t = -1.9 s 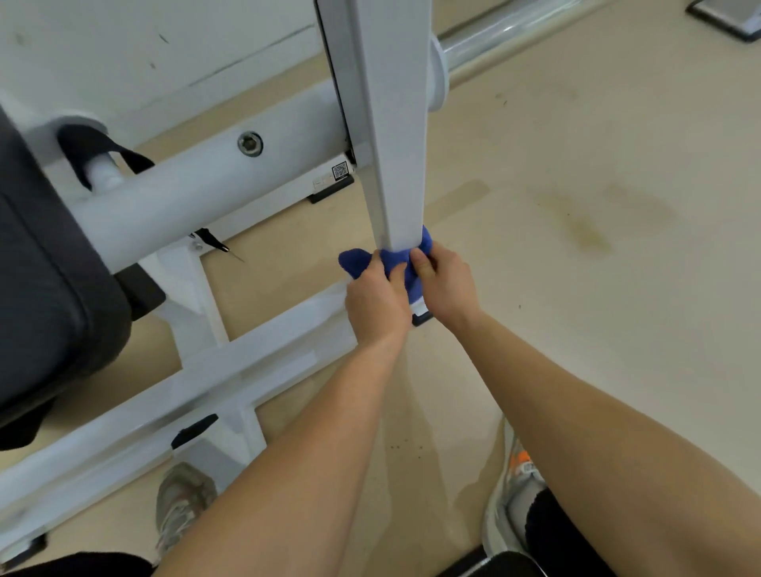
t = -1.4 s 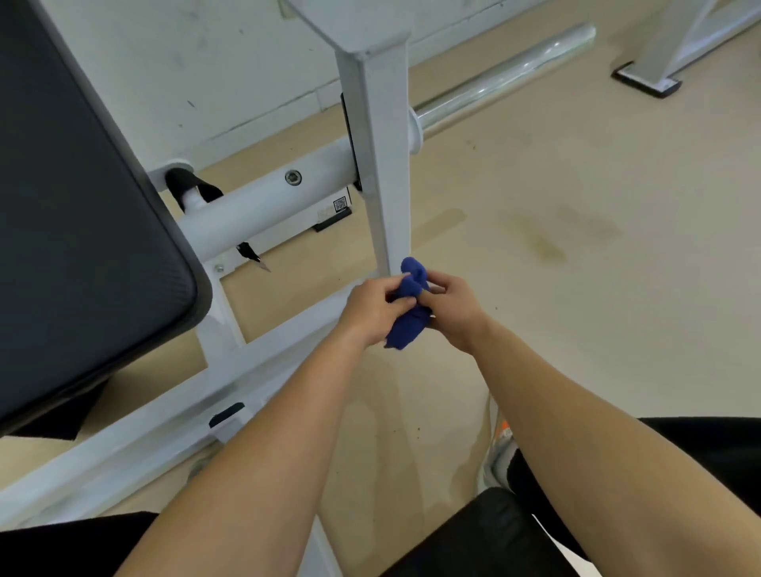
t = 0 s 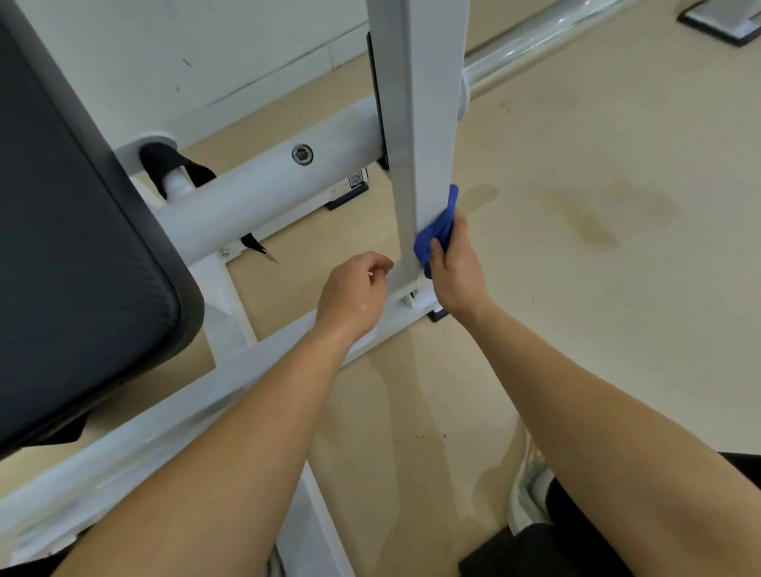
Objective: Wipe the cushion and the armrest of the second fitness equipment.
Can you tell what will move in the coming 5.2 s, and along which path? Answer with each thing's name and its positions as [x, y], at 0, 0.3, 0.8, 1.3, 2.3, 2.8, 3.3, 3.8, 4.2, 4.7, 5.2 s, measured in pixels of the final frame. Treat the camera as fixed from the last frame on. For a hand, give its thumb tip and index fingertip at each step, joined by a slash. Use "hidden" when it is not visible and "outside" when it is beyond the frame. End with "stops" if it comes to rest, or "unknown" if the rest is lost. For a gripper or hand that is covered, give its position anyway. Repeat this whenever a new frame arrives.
blue cleaning cloth: [436, 230] [433, 270] [452, 311] [515, 291] hidden hidden hidden hidden hidden outside outside
left hand: [377, 267]/[390, 263] [363, 281]/[375, 277] [358, 316]/[356, 294] [409, 310]/[408, 298] unknown
right hand: [437, 243]/[436, 216] [431, 283]/[429, 263] [467, 311]/[443, 301] [528, 296]/[512, 328] unknown

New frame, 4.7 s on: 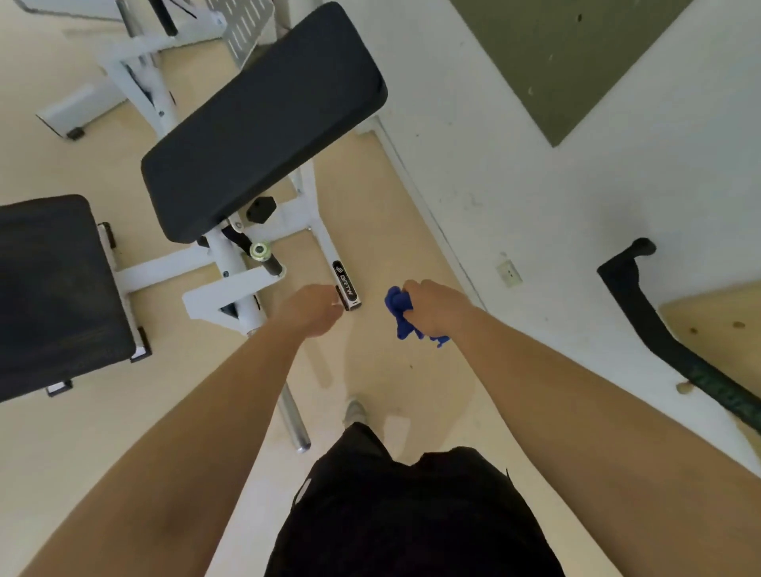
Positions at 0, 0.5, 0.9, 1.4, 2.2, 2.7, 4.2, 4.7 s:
blue cleaning cloth: [404, 313] [397, 276] [379, 270] [358, 281] [350, 275] [349, 287] [345, 283] [333, 259]
left hand: [339, 300]/[337, 295] [370, 291]/[360, 291] [379, 278]/[374, 273] [351, 276]/[353, 272] [338, 281]/[333, 281] [326, 289]/[327, 284] [346, 284]/[339, 275] [328, 255]/[332, 255]
right hand: [419, 313]/[410, 320] [400, 277]/[393, 275] [379, 279]/[369, 250] [360, 278]/[362, 275] [349, 255]/[355, 259] [359, 268]/[359, 264] [348, 281]/[339, 272] [332, 250]/[327, 253]

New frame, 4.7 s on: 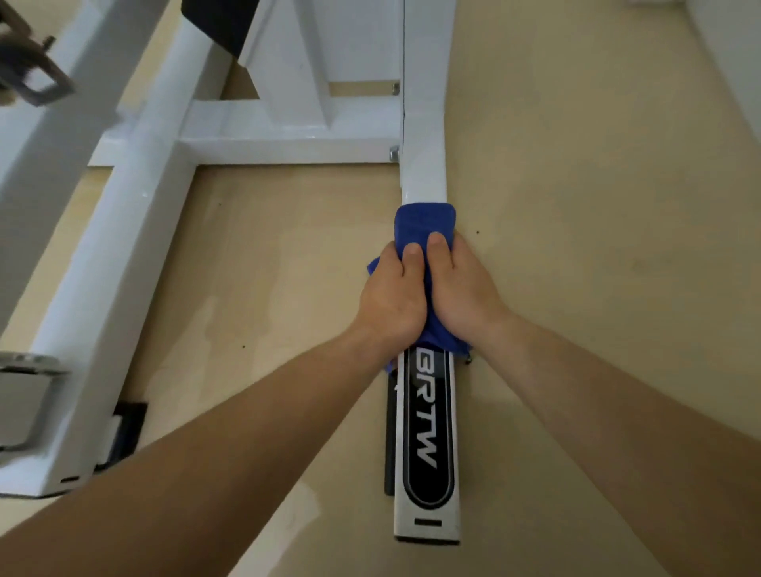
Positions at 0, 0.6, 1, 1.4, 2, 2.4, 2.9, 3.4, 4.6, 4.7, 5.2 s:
blue cleaning cloth: [426, 268] [425, 196] [427, 158] [423, 152] [427, 317] [432, 464] [427, 400] [374, 445] outside hidden outside
left hand: [411, 241]/[424, 253] [411, 169]/[418, 187] [406, 125]/[410, 153] [407, 117]/[411, 151] [417, 294]/[419, 297] [418, 448]/[390, 393] [412, 374]/[415, 363] [376, 396]/[369, 410] outside unknown
right hand: [433, 231]/[414, 241] [428, 159]/[416, 187] [428, 119]/[418, 155] [429, 116]/[422, 148] [433, 279]/[420, 275] [439, 440]/[422, 402] [438, 365]/[428, 334] [400, 398]/[383, 400] outside unknown

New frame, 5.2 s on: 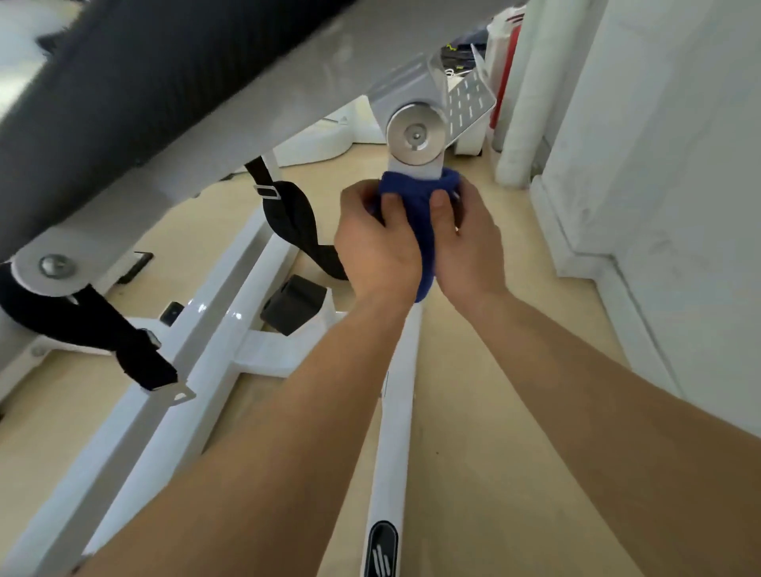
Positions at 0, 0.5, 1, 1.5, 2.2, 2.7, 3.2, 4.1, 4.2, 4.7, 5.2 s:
blue cleaning cloth: [420, 220] [415, 210] [416, 213] [405, 313] [405, 317] [398, 336] [404, 373] [383, 447] [375, 444] [359, 401] [360, 360]
left hand: [384, 194]/[378, 184] [396, 179]/[397, 164] [393, 171]/[403, 160] [395, 305]/[388, 275] [398, 313]/[389, 289] [395, 340]/[389, 333] [393, 359]/[388, 373] [373, 413]/[373, 410] [368, 411]/[361, 404] [350, 385]/[354, 372] [363, 374]/[377, 351]
right hand: [436, 193]/[438, 178] [423, 175]/[443, 140] [424, 177]/[436, 144] [404, 306]/[422, 269] [408, 315]/[425, 285] [410, 342]/[415, 320] [408, 362]/[410, 354] [390, 421]/[393, 419] [378, 427]/[377, 428] [402, 422]/[387, 401] [400, 426]/[384, 411]

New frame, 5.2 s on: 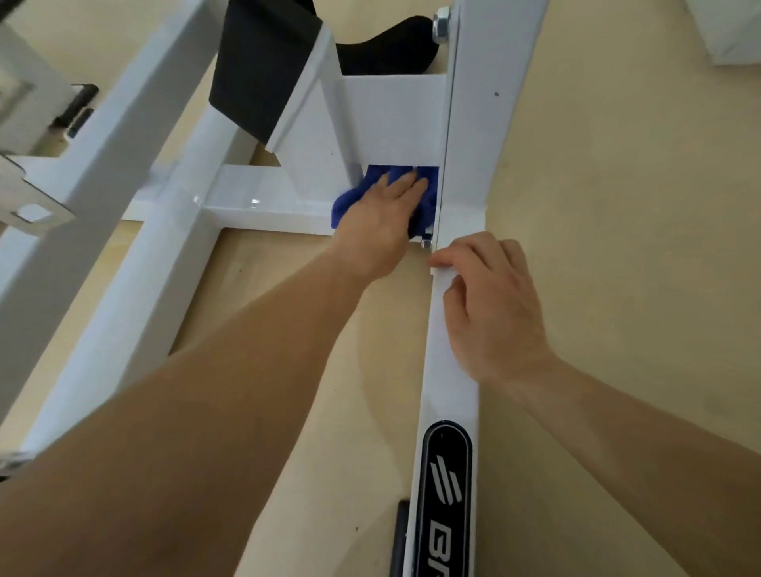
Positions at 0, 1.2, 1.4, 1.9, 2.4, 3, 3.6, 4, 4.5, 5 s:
blue cleaning cloth: [390, 196] [398, 122] [391, 154] [400, 142] [383, 152] [319, 167] [331, 182] [318, 203] [260, 195] [265, 188]
left hand: [395, 217]/[417, 182] [393, 151]/[392, 126] [388, 175]/[389, 157] [397, 181]/[407, 154] [373, 198]/[380, 166] [301, 156]/[296, 155] [306, 158]/[308, 161] [302, 208]/[301, 194] [282, 204]/[281, 170] [271, 208]/[271, 173]
right hand: [467, 278]/[435, 259] [468, 294]/[439, 271] [467, 287]/[440, 269] [461, 283]/[440, 268] [456, 286]/[438, 269] [432, 287]/[421, 276] [431, 289]/[423, 283] [423, 295]/[416, 290] [401, 290]/[407, 287] [401, 287]/[415, 297]

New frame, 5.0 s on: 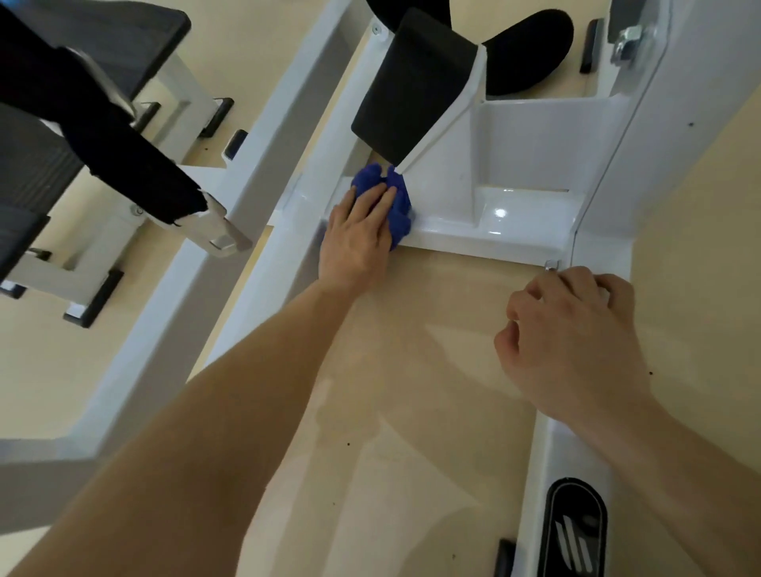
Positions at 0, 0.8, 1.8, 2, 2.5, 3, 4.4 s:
blue cleaning cloth: [380, 202] [387, 232] [290, 262] [276, 304] [246, 376] [253, 352] [132, 384]
left hand: [385, 222]/[387, 188] [391, 227]/[366, 238] [327, 295]/[325, 281] [289, 343]/[294, 325] [240, 426]/[258, 395] [264, 398]/[281, 363] outside
right hand: [522, 320]/[533, 329] [525, 323]/[533, 340] [521, 334]/[527, 345] [521, 341]/[510, 341] [452, 352]/[462, 352] [426, 418]/[444, 416] [118, 418]/[124, 350]

